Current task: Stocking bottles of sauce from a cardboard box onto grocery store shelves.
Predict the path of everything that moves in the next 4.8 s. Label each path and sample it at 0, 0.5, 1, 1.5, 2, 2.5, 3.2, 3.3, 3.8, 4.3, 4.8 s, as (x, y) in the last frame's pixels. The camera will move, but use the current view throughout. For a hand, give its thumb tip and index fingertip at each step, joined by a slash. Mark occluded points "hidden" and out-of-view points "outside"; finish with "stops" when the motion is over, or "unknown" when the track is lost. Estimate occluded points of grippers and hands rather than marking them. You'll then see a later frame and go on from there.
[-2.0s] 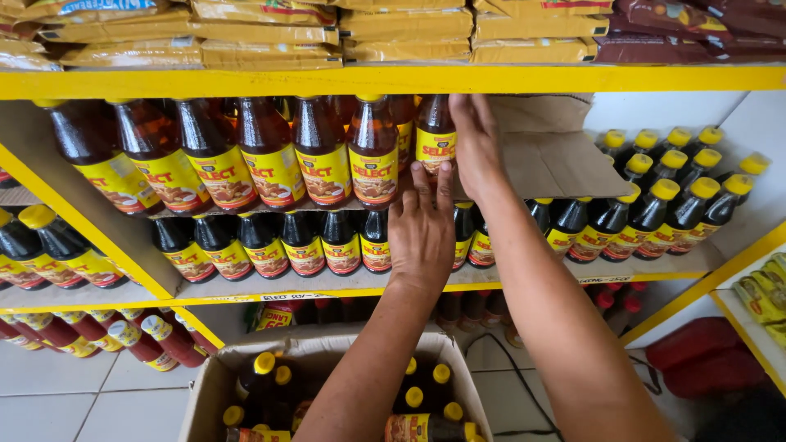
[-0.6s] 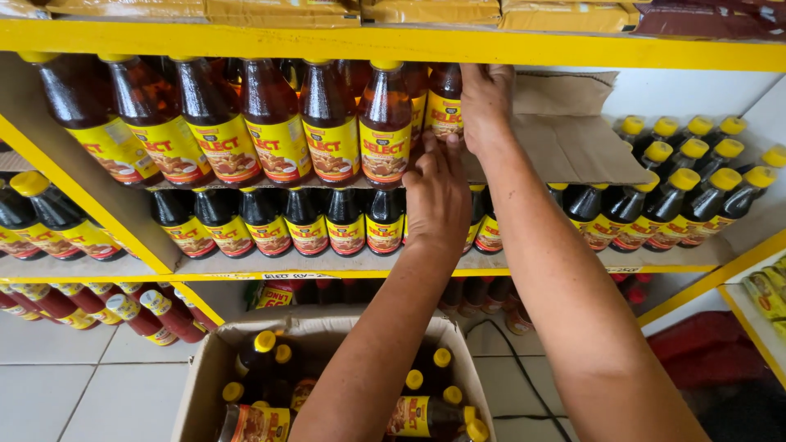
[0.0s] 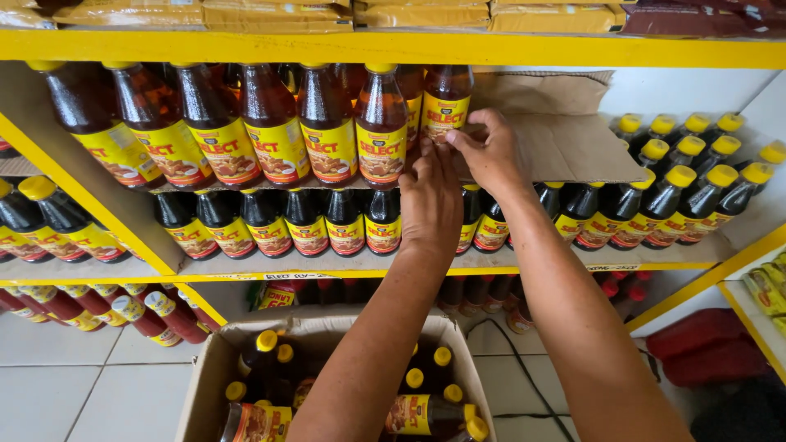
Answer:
amber sauce bottle with yellow label: hidden hidden hidden outside outside outside (320, 307) (349, 265) (465, 150) (458, 125) (451, 126)
left hand: (447, 187)/(436, 142) (454, 231)/(449, 185) (340, 411)/(340, 386) outside/(275, 441) outside outside (286, 371)/(250, 337) (320, 328)/(279, 292) (449, 202)/(427, 169) (452, 184)/(433, 160) (452, 175)/(430, 160)
right hand: (451, 135)/(465, 123) (451, 160)/(475, 131) (359, 369)/(358, 351) outside outside outside (295, 360)/(302, 327) (328, 316)/(336, 277) (453, 195)/(472, 156) (460, 177)/(485, 142) (459, 174)/(479, 138)

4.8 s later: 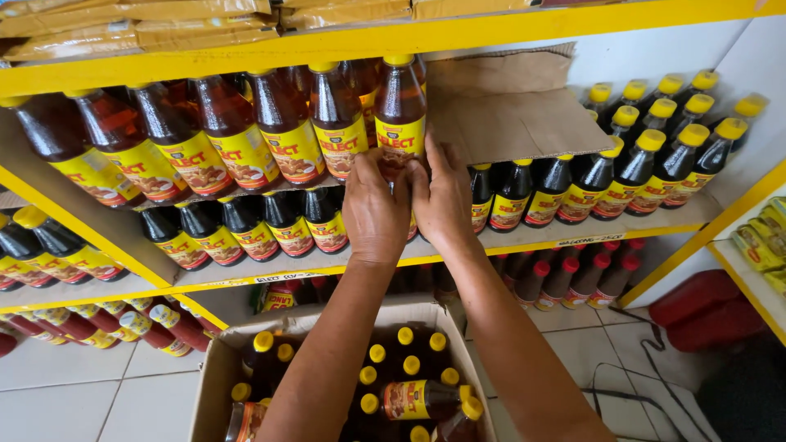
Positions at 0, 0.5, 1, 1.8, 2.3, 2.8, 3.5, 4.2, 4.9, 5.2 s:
amber sauce bottle with yellow label: (247, 422) (247, 422) (247, 422) (247, 422) (247, 422) outside (254, 440) (359, 305) (487, 148) (523, 114)
left hand: (404, 168)/(381, 155) (398, 170)/(390, 161) (395, 172)/(388, 162) (360, 307)/(359, 293) (270, 400)/(278, 376) outside/(232, 427) outside (314, 363)/(312, 292) (481, 220)/(449, 173) (516, 183)/(480, 141)
right hand: (415, 165)/(430, 127) (415, 182)/(421, 143) (410, 190)/(416, 143) (370, 232)/(363, 205) outside outside (259, 440)/outside (323, 335)/(315, 314) (477, 185)/(467, 192) (513, 159)/(499, 156)

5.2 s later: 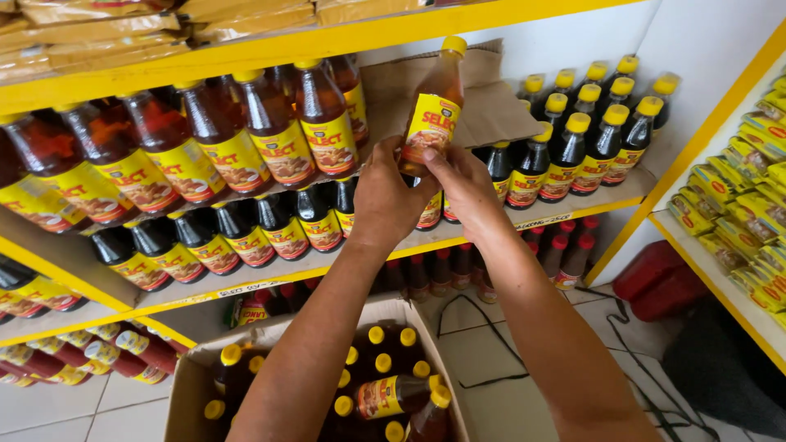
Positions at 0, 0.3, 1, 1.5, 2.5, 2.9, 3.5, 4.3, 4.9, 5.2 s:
amber sauce bottle with yellow label: (434, 112) (448, 101) (441, 84) (443, 85) (402, 75) (381, 72) (373, 72) (377, 81) stops
left hand: (434, 174)/(399, 139) (427, 162)/(403, 123) (431, 149)/(403, 109) (437, 137)/(407, 116) (413, 144)/(400, 108) (414, 143)/(384, 101) (412, 139)/(385, 101) (416, 206)/(413, 185) (264, 424)/(273, 405) outside
right hand: (429, 153)/(422, 151) (426, 146)/(427, 139) (422, 129)/(448, 104) (428, 110)/(487, 63) (411, 103)/(426, 67) (391, 96)/(405, 59) (387, 98)/(397, 77) (403, 147)/(401, 126) (274, 416)/(267, 405) outside

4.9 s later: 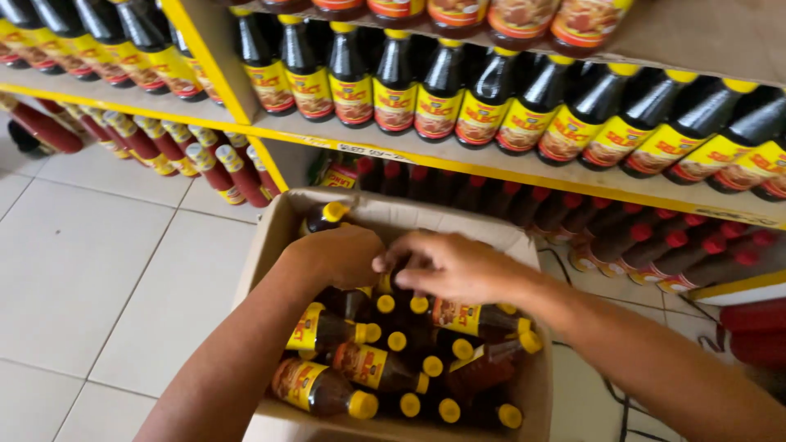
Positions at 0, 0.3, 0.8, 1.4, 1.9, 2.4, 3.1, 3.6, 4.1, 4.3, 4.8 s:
amber sauce bottle with yellow label: (322, 329) (322, 329) (315, 329) (356, 285) (501, 176) (777, 10) outside outside outside outside outside
left hand: (372, 281)/(380, 267) (285, 304)/(291, 297) (275, 331)/(280, 314) (314, 312)/(321, 272) (470, 216)/(474, 155) (685, 70)/outside (701, 11)/outside (706, 25)/outside (719, 34)/outside (709, 36)/outside outside
right hand: (400, 280)/(389, 266) (323, 356)/(319, 368) (282, 356)/(275, 375) (343, 327)/(339, 315) (484, 217)/(496, 189) (740, 71)/outside (756, 4)/outside outside outside outside outside

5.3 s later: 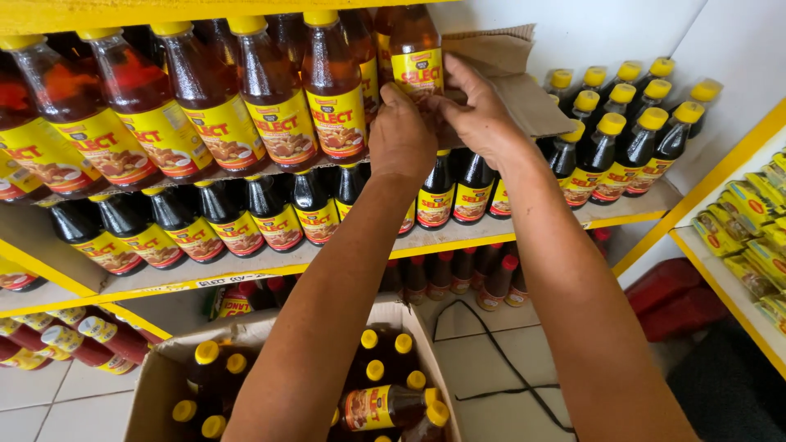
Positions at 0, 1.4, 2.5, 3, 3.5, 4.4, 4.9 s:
left hand: (431, 110)/(398, 101) (421, 143)/(399, 103) (356, 307)/(355, 303) (254, 424)/(259, 404) outside outside outside/(251, 434)
right hand: (429, 99)/(434, 55) (406, 107)/(427, 79) (371, 225)/(369, 194) (240, 426)/(240, 404) outside outside outside/(248, 423)

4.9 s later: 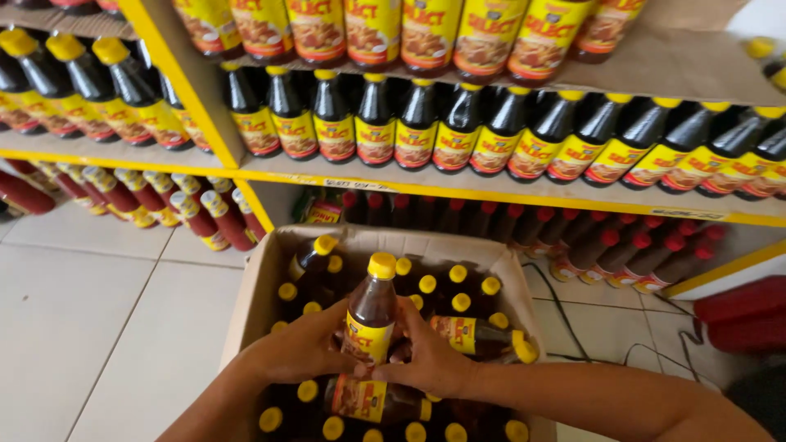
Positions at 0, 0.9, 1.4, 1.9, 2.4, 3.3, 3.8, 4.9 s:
amber sauce bottle with yellow label: (371, 317) (579, 110) (704, 21) outside outside outside outside (596, 55)
left hand: (366, 377)/(384, 307) (549, 170)/(547, 103) (622, 74)/outside (627, 63)/outside (600, 78)/(599, 14) (593, 112)/(609, 45) (595, 116)/(607, 47) (425, 313)/(427, 288)
right hand: (375, 375)/(376, 299) (553, 174)/(606, 108) (633, 82)/(729, 12) (627, 76)/(722, 13) (623, 62)/outside (624, 51)/outside (628, 48)/outside (467, 258)/(459, 235)

